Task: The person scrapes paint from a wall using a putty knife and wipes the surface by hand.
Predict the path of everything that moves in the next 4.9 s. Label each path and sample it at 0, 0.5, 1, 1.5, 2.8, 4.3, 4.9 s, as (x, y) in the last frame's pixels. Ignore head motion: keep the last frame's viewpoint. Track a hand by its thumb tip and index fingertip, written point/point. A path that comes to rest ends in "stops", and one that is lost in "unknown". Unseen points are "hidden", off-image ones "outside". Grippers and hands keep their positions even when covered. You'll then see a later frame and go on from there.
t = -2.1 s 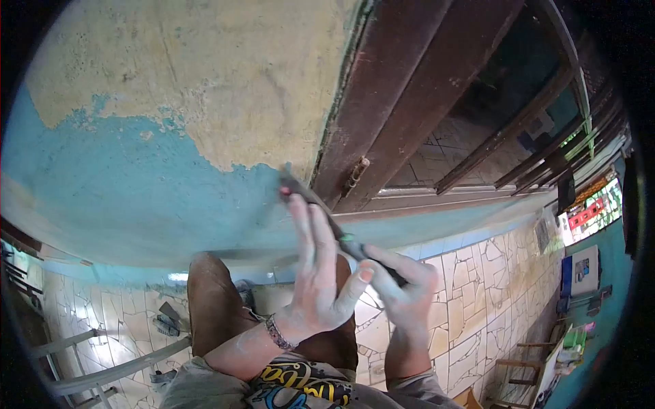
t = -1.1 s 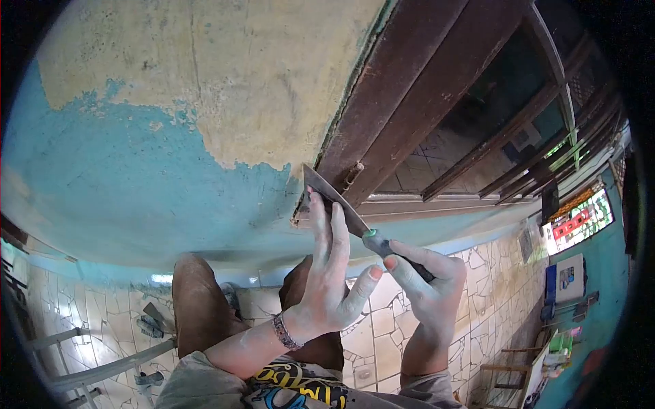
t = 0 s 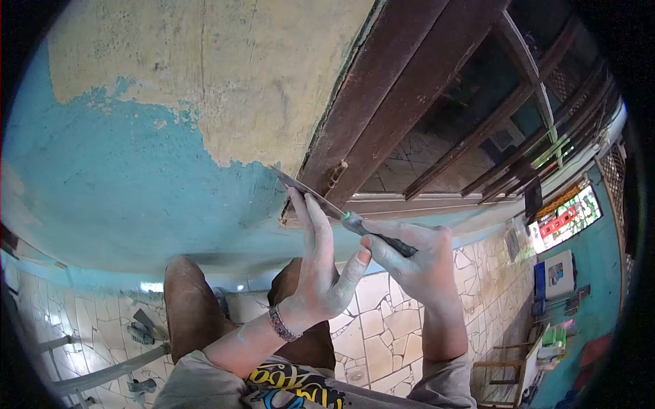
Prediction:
putty knife with green and black handle: (334, 210) (341, 209) (326, 212) (329, 209) (349, 212) (334, 220) (343, 220)
left hand: (367, 254)/(308, 193) (370, 259)/(316, 194) (354, 255)/(297, 193) (359, 259)/(307, 192) (375, 269)/(325, 195) (359, 274)/(305, 201) (372, 275)/(321, 201)
right hand: (374, 242)/(371, 223) (385, 244)/(384, 221) (373, 245)/(372, 225) (374, 243)/(372, 222) (389, 245)/(389, 227) (370, 248)/(369, 231) (373, 252)/(376, 236)

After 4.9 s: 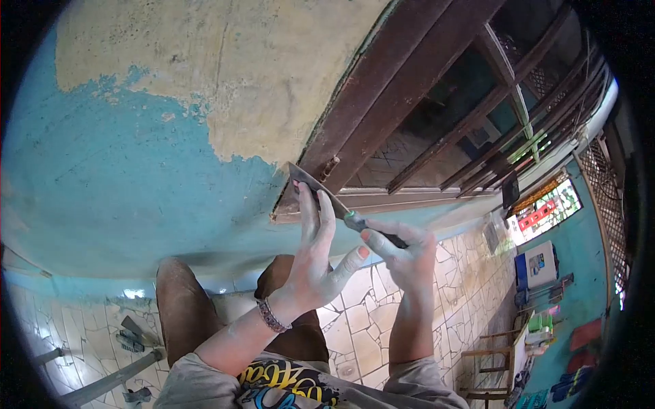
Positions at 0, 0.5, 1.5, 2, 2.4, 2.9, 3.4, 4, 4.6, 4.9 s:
putty knife with green and black handle: (339, 209) (328, 214) (312, 218) (293, 208) (297, 211) (305, 259) (282, 308) (280, 277) (310, 244) (255, 252)
left hand: (369, 257)/(318, 192) (363, 258)/(315, 202) (348, 260)/(304, 204) (328, 244)/(274, 186) (324, 244)/(279, 186) (274, 216)/(249, 163) (236, 194)/(246, 153) (210, 178)/(203, 127) (127, 135)/(89, 93) (159, 237)/(145, 210)
right hand: (367, 237)/(368, 224) (353, 243)/(354, 232) (336, 247)/(335, 238) (321, 242)/(320, 232) (325, 245)/(325, 234) (328, 280)/(329, 268) (305, 321)/(305, 309) (317, 287)/(320, 276) (348, 277)/(334, 258) (279, 308)/(266, 275)

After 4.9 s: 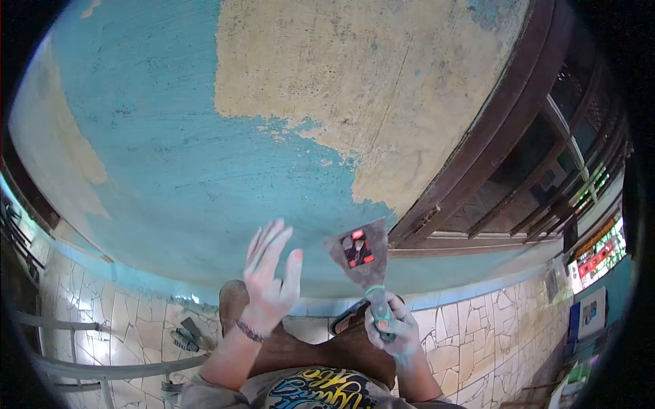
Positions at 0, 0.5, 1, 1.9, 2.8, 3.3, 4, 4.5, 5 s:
putty knife with green and black handle: (370, 277) (394, 234) (385, 239) (386, 241) (390, 235) (390, 223) (390, 241) (384, 235) (365, 274)
left hand: (297, 256)/(288, 233) (393, 234)/(417, 204) (390, 234)/(406, 207) (396, 236)/(410, 216) (397, 229)/(412, 206) (399, 217)/(414, 196) (397, 235)/(411, 215) (387, 230)/(407, 203) (365, 278)/(379, 259)
right hand: (385, 322)/(375, 297) (409, 275)/(400, 239) (394, 268)/(390, 235) (394, 269)/(392, 241) (400, 266)/(396, 239) (396, 259)/(395, 229) (397, 273)/(393, 247) (391, 267)/(387, 241) (375, 298)/(367, 285)

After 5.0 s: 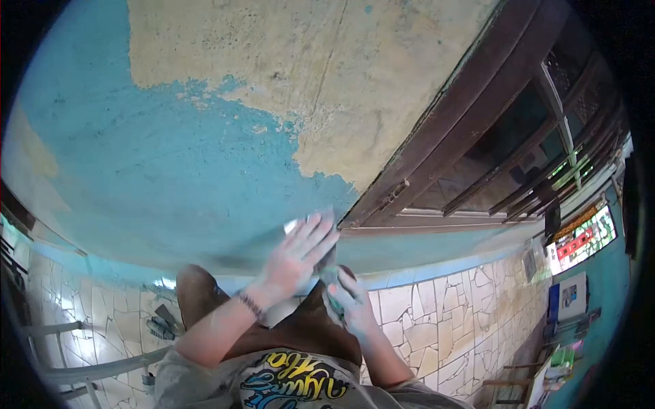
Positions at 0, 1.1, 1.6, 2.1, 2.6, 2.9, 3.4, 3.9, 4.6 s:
putty knife with green and black handle: (323, 258) (327, 293) (322, 306) (355, 305) (336, 251) (309, 271) (329, 276) (305, 273) (331, 247)
left hand: (322, 263)/(337, 241) (307, 207)/(321, 176) (310, 225)/(323, 205) (323, 191)/(343, 162) (316, 252)/(327, 250) (304, 259)/(310, 263) (331, 264)/(335, 271) (302, 261)/(310, 270) (329, 235)/(332, 241)
right hand: (335, 285)/(327, 269) (332, 318)/(328, 302) (329, 328)/(325, 309) (359, 327)/(357, 308) (348, 283)/(336, 261) (318, 291)/(305, 279) (334, 293)/(321, 283) (312, 290)/(301, 279) (339, 270)/(322, 257)

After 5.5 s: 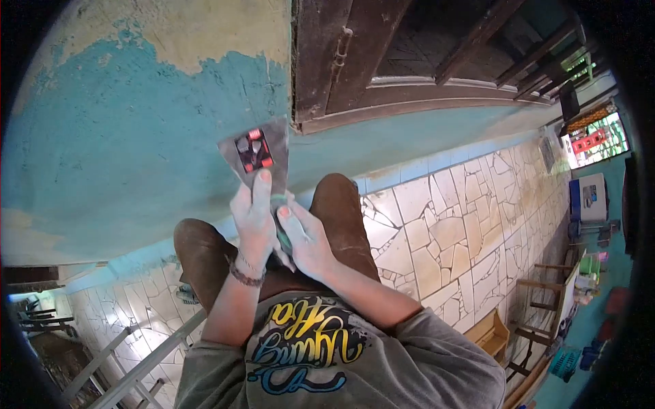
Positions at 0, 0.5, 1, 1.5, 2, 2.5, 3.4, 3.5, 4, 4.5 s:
putty knife with green and black handle: (270, 188) (273, 187) (276, 198) (246, 193) (259, 192) (262, 167) (261, 156) (261, 162) (284, 159) (305, 149)
left hand: (263, 173)/(275, 178) (265, 174)/(276, 178) (271, 184)/(282, 184) (243, 182)/(254, 184) (236, 181)/(240, 175) (237, 153)/(232, 145) (239, 142)/(230, 135) (239, 148)/(230, 139) (257, 149)/(259, 144) (269, 140)/(280, 138)
right hand: (285, 208)/(270, 199) (283, 203)/(270, 203) (277, 200)/(274, 214) (241, 204)/(238, 218) (275, 212)/(263, 208) (270, 181)/(275, 175) (270, 174)/(275, 168) (268, 178)/(272, 173) (310, 181)/(311, 159) (330, 174)/(324, 145)

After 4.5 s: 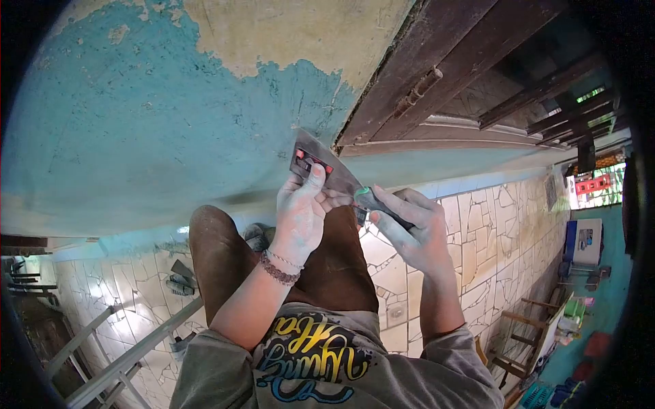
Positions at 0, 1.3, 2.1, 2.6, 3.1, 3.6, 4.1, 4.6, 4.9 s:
putty knife with green and black handle: (350, 184) (342, 186) (333, 187) (325, 187) (299, 200) (252, 186) (247, 185) (250, 181) (249, 176)
left hand: (311, 164)/(321, 163) (308, 165)/(322, 165) (299, 165)/(312, 165) (293, 163)/(305, 161) (274, 175)/(267, 162) (242, 168)/(248, 165) (236, 157)/(246, 160) (239, 162)/(246, 161) (240, 151)/(247, 155)
right hand: (373, 216)/(374, 186) (368, 219)/(368, 192) (357, 220)/(359, 191) (350, 218)/(352, 188) (308, 227)/(308, 206) (256, 167)/(247, 165) (254, 164)/(247, 157) (257, 161)/(247, 164) (256, 157)/(247, 154)

